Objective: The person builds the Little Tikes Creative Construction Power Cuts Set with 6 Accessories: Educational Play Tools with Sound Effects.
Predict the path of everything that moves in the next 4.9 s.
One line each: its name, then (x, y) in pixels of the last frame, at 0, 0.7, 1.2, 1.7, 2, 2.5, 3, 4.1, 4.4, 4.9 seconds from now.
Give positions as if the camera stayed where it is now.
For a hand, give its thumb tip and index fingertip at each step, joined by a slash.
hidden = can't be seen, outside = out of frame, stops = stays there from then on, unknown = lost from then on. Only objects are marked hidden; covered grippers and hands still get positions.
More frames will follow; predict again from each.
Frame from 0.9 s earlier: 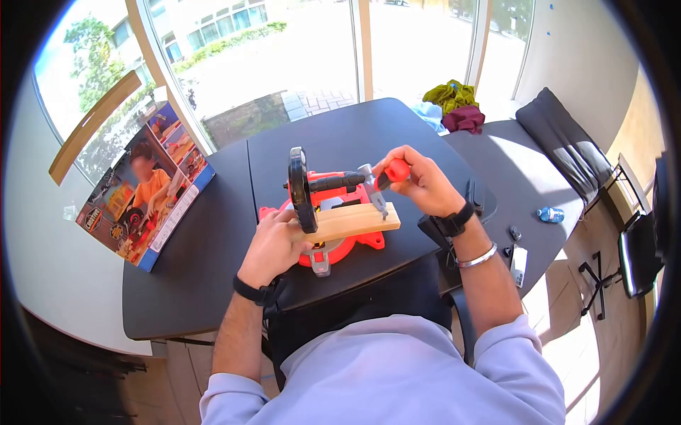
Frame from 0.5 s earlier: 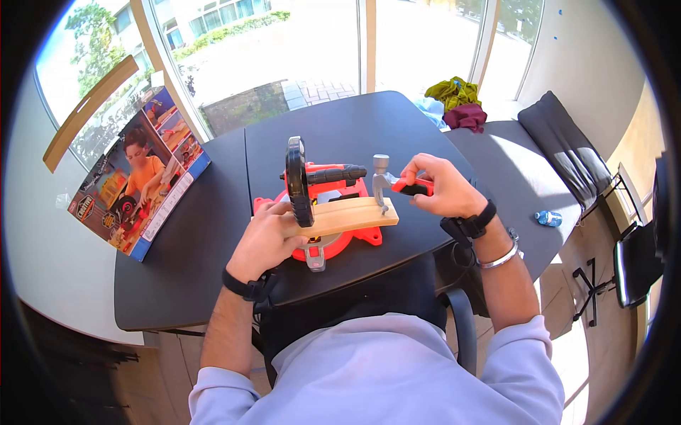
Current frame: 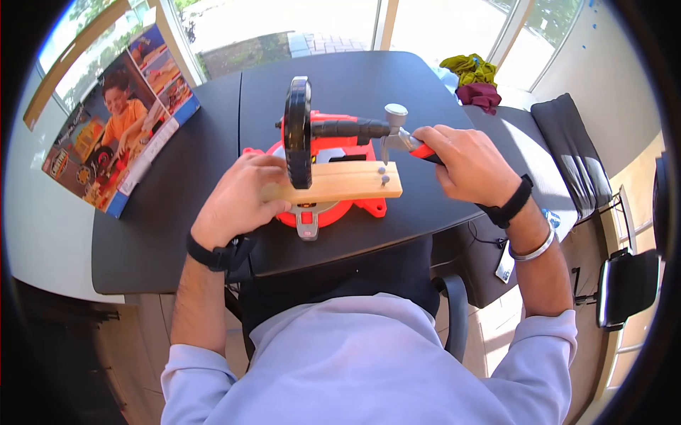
toy claw hammer with red and black handle: (415, 146) (395, 155) (381, 148) (371, 153) (370, 154) (371, 153) (400, 143) (428, 157) (426, 157) (426, 164)
left hand: (284, 202)/(284, 180) (291, 201)/(287, 179) (289, 203)/(293, 179) (291, 206)/(294, 174) (289, 205)/(297, 175) (292, 209)/(296, 177) stops
right hand: (443, 155)/(423, 136) (407, 157)/(410, 142) (399, 136)/(386, 133) (386, 132)/(392, 138) (385, 136)/(390, 139) (390, 134)/(387, 140) (424, 142)/(418, 133) (431, 169)/(434, 153) (423, 177)/(433, 154) (420, 181)/(435, 160)

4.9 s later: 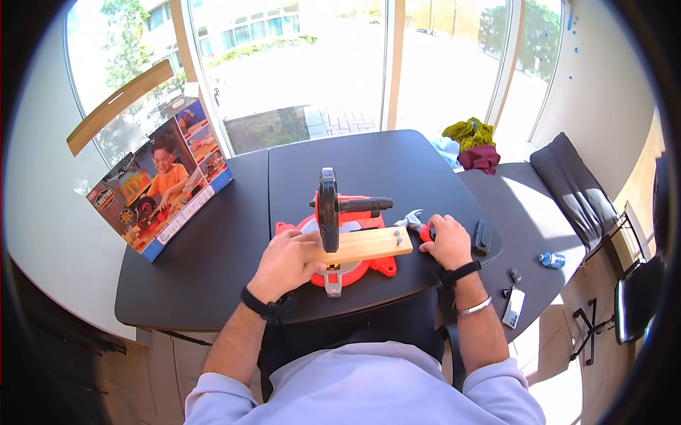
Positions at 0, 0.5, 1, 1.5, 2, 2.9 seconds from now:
left hand: (321, 264)/(322, 249) (306, 247)/(299, 226) (246, 251)/(225, 255) (190, 280)/(178, 299) (159, 277)/(158, 299) (131, 261)/(135, 292)
right hand: (423, 245)/(434, 226) (439, 219)/(451, 211) (464, 232)/(478, 239) (511, 269)/(526, 268) (577, 252)/(576, 255) (524, 199)/(529, 202)

